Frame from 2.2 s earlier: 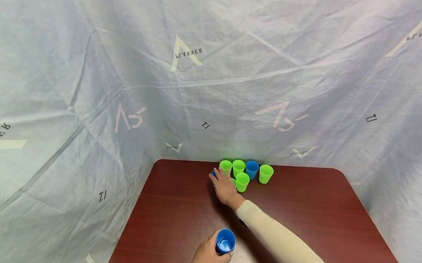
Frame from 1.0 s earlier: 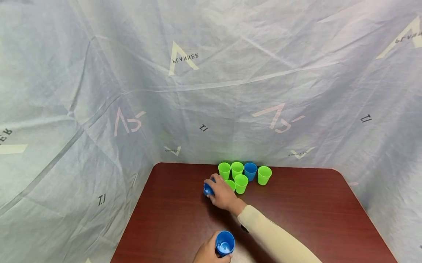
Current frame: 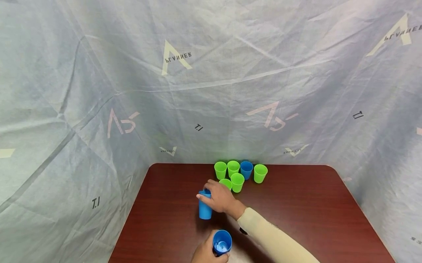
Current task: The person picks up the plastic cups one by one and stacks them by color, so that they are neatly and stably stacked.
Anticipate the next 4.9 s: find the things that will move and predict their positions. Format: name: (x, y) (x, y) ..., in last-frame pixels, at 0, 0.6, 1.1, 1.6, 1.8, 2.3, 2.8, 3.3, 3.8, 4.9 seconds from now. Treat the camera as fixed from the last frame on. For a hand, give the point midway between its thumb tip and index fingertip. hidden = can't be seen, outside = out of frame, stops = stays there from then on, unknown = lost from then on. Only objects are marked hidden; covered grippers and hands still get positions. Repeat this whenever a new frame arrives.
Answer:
stack of blue plastic cups: (222, 243) (222, 243) (222, 243) (222, 246) (221, 247) (222, 248) (221, 250) stops
blue plastic cup: (205, 205) (209, 213) (214, 219) (219, 222) (219, 224) (220, 227) (221, 231) (221, 237) (222, 240) (222, 242)
right hand: (201, 195) (207, 204) (210, 208) (212, 213) (212, 214) (213, 220) (215, 229) (215, 239) (217, 246) (220, 232)

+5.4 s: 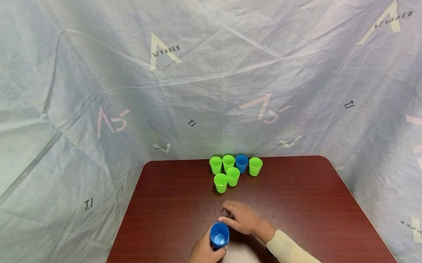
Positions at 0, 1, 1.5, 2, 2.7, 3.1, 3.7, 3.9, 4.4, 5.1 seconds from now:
right hand: (221, 217) (232, 191) (236, 187) (239, 182) (241, 174) (243, 170) (242, 165) unknown

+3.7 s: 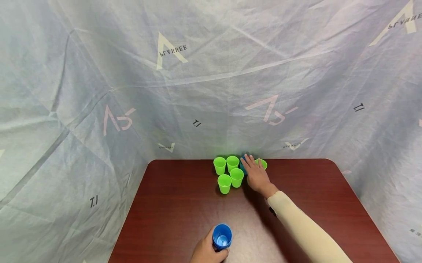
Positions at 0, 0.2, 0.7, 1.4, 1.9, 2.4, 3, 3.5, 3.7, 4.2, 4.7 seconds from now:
blue plastic cup: (243, 165) (243, 165) (243, 165) (244, 167) (245, 167) (246, 166) (246, 170) (245, 178) (243, 180) (236, 193) (231, 203)

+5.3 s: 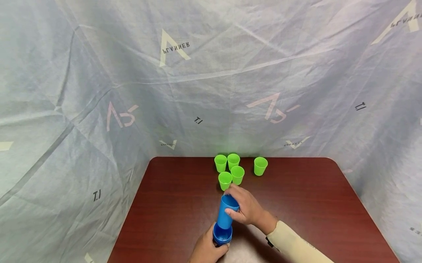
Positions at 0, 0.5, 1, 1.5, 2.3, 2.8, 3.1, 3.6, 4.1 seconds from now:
stack of blue plastic cups: (222, 243) (221, 243) (217, 239) (210, 237) (201, 231) stops
blue plastic cup: (228, 213) (226, 221) (223, 229) (214, 227) (202, 220) stops
left hand: (227, 236) (227, 235) (224, 232) (218, 226) (206, 222) (204, 237) (207, 248) (220, 252) (224, 254)
right hand: (224, 204) (221, 217) (217, 228) (208, 227) (201, 213) (216, 193) (219, 185) (219, 182) (221, 181)

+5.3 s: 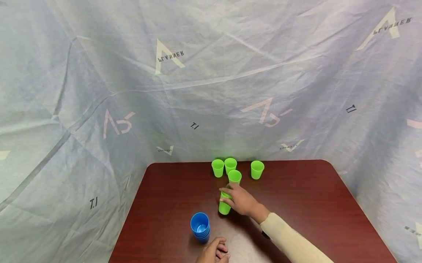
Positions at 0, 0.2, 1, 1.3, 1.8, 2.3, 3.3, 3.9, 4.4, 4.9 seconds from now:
green plastic cup: (225, 204) (228, 207) (239, 220) (239, 223) (238, 230) (239, 233) (236, 237) stops
left hand: (229, 251) (231, 248) (236, 239) (236, 233) (240, 229) (242, 236) (239, 241) (238, 238) stops
right hand: (221, 196) (223, 199) (231, 214) (230, 227) (231, 235) (232, 231) (238, 212) (244, 191) (250, 179) (251, 170)

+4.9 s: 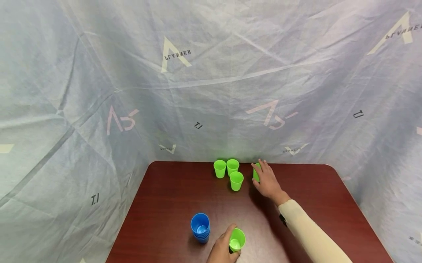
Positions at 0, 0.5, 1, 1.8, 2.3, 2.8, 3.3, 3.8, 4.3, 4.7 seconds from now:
green plastic cup: (256, 172) (256, 172) (256, 172) (254, 176) (252, 181) (250, 185) (248, 194) (245, 202) (242, 217) (241, 224)
right hand: (254, 172) (253, 170) (255, 171) (255, 173) (256, 170) (254, 173) (249, 182) (246, 189) (240, 203) (236, 211)

